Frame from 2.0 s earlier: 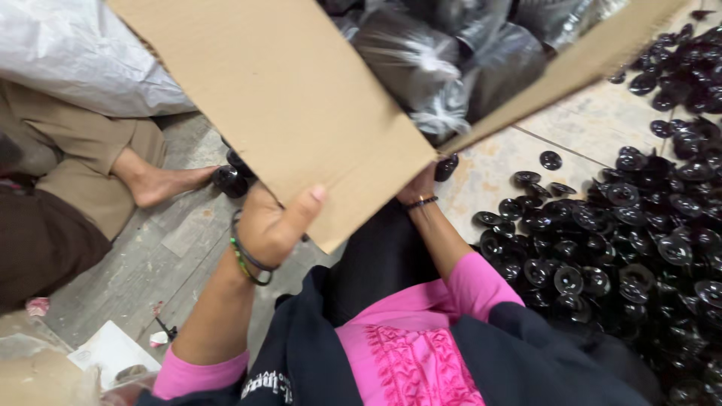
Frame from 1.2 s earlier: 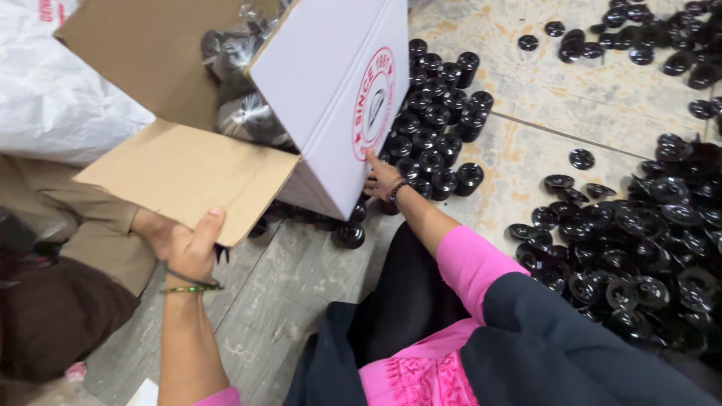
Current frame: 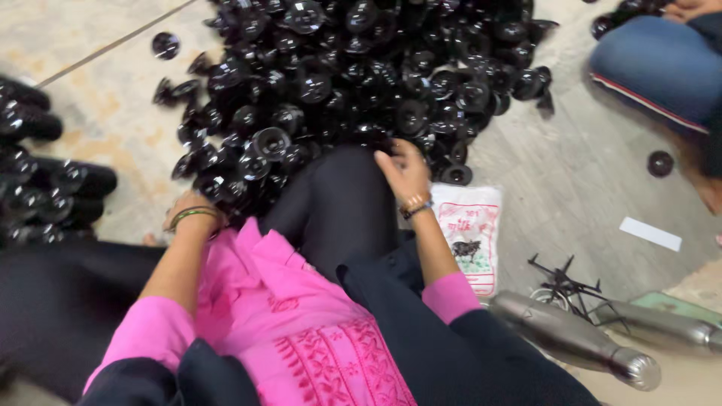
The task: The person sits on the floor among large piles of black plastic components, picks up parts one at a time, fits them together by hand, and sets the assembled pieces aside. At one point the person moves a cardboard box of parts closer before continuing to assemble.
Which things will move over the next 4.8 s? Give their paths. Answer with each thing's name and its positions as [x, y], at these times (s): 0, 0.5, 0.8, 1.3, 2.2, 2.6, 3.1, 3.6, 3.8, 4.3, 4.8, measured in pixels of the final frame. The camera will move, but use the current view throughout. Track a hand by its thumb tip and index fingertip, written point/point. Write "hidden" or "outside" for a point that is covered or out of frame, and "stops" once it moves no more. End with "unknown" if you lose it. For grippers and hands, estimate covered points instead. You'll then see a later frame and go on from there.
stack of black plastic discs: hidden hidden hidden [152, 182] [195, 176] [198, 165] [195, 167] [186, 159] [171, 161] [207, 178] [199, 170]
left hand: [229, 220]/[194, 203] [269, 191]/[227, 167] [273, 161]/[238, 140] [123, 163]/[132, 167] [169, 150]/[189, 157] [195, 156]/[187, 154] [177, 146]/[183, 155] [171, 150]/[166, 145] [151, 144]/[151, 149] [189, 166]/[193, 159] [182, 163]/[182, 150]
right hand: [382, 157]/[399, 138] [394, 90]/[421, 72] [317, 71]/[340, 50] [344, 124]/[360, 131] [196, 178]/[188, 168] [205, 157]/[210, 154] [199, 146]/[208, 135] [165, 137]/[165, 129] [169, 139]/[159, 123] [223, 173]/[215, 160] [244, 125]/[264, 129]

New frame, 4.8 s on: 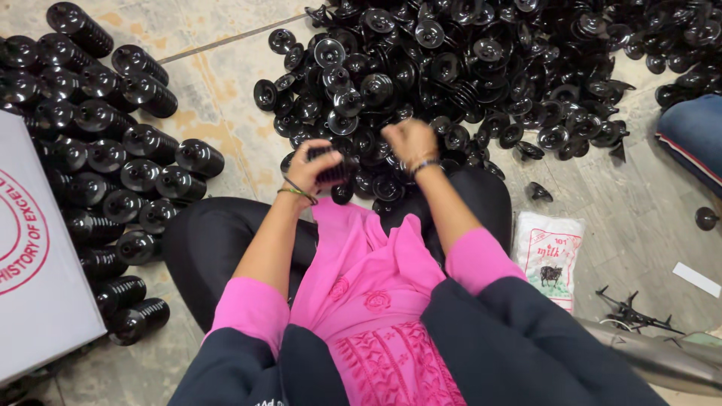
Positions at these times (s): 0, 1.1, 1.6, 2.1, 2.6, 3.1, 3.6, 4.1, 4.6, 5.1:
stack of black plastic discs: [329, 167] [331, 167] [303, 149] [323, 159] [285, 150] [246, 159] [236, 156] stops
stack of black plastic discs: hidden hidden hidden hidden hidden hidden [290, 161] [336, 165] [290, 152] [315, 148]
left hand: [335, 158]/[327, 146] [336, 158]/[326, 148] [307, 138]/[295, 133] [322, 147]/[314, 142] [240, 143]/[274, 145] [215, 160]/[253, 155] [281, 139]/[283, 155] [328, 144]/[334, 143] [270, 132]/[284, 138] [298, 133]/[305, 140]
right hand: [383, 132]/[395, 138] [365, 165]/[360, 157] [336, 179]/[347, 171] [354, 163]/[352, 156] [300, 140]/[295, 130] [234, 159]/[222, 146] [331, 151]/[331, 146] [339, 153]/[334, 150] [296, 169]/[294, 168] [324, 149]/[323, 143]

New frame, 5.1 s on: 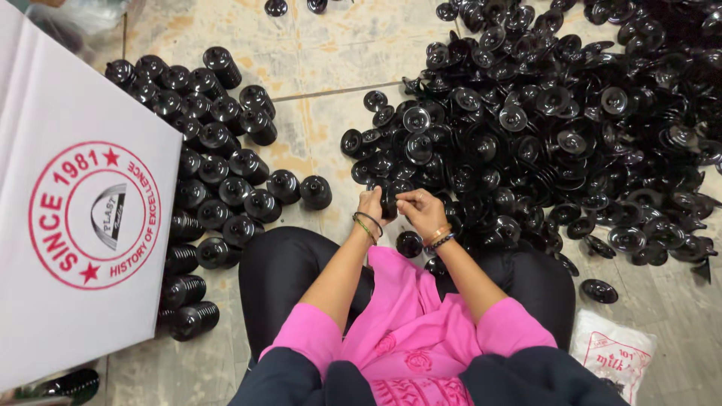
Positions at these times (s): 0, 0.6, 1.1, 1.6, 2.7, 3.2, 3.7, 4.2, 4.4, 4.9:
stack of black plastic discs: [389, 201] [388, 203] [348, 193] [381, 200] [362, 190] [374, 188] [389, 200] [390, 199] [377, 198] [406, 205]
left hand: [376, 184]/[381, 192] [394, 184]/[389, 180] [364, 180]/[345, 184] [380, 176]/[383, 189] [371, 168]/[358, 173] [382, 178]/[370, 173] [395, 183]/[389, 183] [398, 187]/[385, 183] [383, 179]/[373, 181] [402, 189]/[403, 187]
right hand: [398, 204]/[397, 198] [390, 202]/[389, 197] [343, 142]/[356, 127] [430, 177]/[437, 173] [379, 171]/[376, 163] [382, 176]/[377, 175] [407, 191]/[404, 185] [405, 164]/[412, 149] [417, 146]/[412, 130] [426, 213]/[425, 193]

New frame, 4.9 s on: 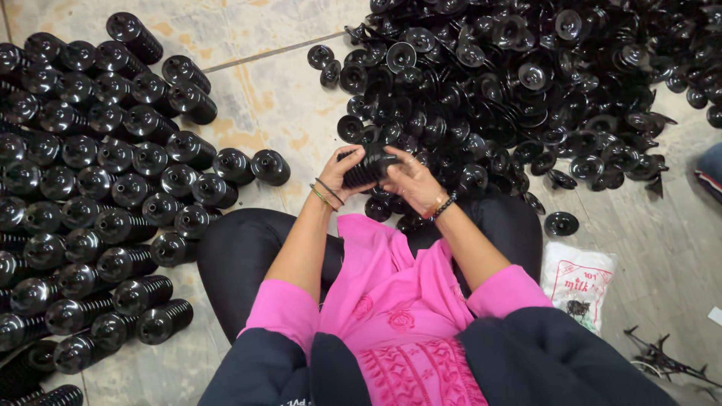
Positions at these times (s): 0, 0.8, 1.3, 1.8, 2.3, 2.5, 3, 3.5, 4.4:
stack of black plastic discs: [365, 167] [330, 147] [345, 156] [359, 171] [307, 179] [307, 181] [271, 161] stops
stack of black plastic discs: hidden hidden hidden hidden hidden hidden hidden [331, 175] [344, 195]
left hand: [359, 151]/[360, 149] [329, 136]/[319, 133] [343, 141]/[339, 139] [329, 137]/[353, 139] [309, 168]/[329, 163] [328, 170]/[338, 171] [306, 154]/[309, 166] [313, 145]/[332, 149] [356, 164]/[344, 167]
right hand: [387, 172]/[384, 151] [336, 109]/[349, 94] [399, 135]/[402, 116] [381, 171]/[379, 155] [303, 178]/[296, 172] [316, 157]/[305, 150] [322, 128]/[325, 127] [368, 144]/[358, 135] [377, 204]/[373, 180]

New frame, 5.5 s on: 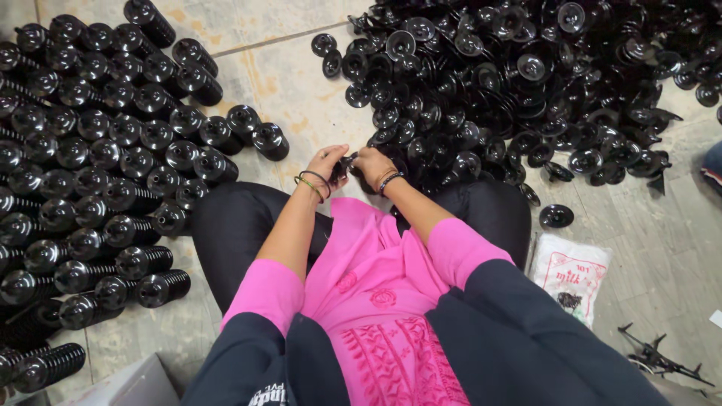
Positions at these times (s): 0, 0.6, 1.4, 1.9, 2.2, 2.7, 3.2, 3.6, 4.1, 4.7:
stack of black plastic discs: [341, 168] [352, 170] [356, 172] [342, 160] [358, 163] [348, 160] [346, 161] [357, 164] [340, 154] [341, 151]
left hand: [348, 140]/[346, 144] [350, 140]/[355, 149] [368, 156]/[361, 154] [343, 135]/[344, 143] [354, 143]/[359, 144] [353, 145]/[348, 141] [352, 141]/[346, 141] [368, 157]/[357, 147] [348, 142]/[333, 137] [344, 138]/[337, 136]
right hand: [351, 161]/[343, 158] [361, 159]/[358, 158] [371, 164]/[367, 160] [384, 130]/[387, 129] [373, 160]/[369, 145] [366, 140]/[365, 134] [428, 107]/[429, 100] [377, 160]/[374, 156] [422, 110]/[429, 92] [420, 76]/[429, 55]

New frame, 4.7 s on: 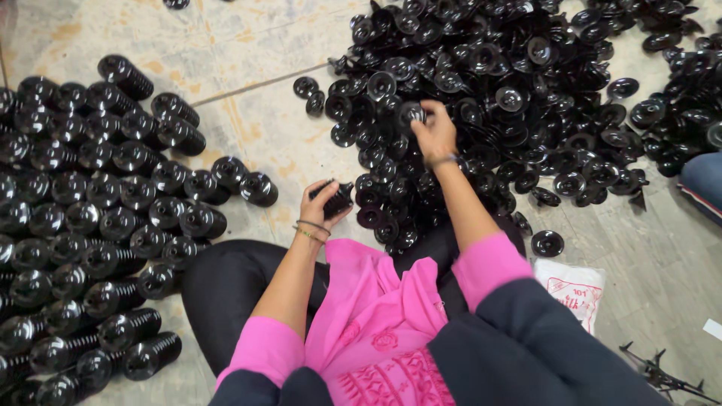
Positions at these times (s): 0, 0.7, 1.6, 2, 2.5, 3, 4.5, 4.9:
stack of black plastic discs: [333, 198] [349, 206] [320, 206] [295, 216] [252, 173] stops
left hand: [334, 185]/[327, 182] [348, 197]/[340, 186] [292, 184]/[323, 194] [303, 188]/[319, 188] [262, 152]/[268, 159] [336, 206]/[329, 206] [339, 187]/[351, 191] [348, 191]/[338, 183]
right hand: [406, 122]/[413, 102] [376, 207]/[372, 194] [325, 200]/[324, 194] [297, 218]/[294, 211] [389, 200]/[388, 191] [381, 196]/[373, 182] [350, 211]/[347, 207] [363, 192]/[361, 179]

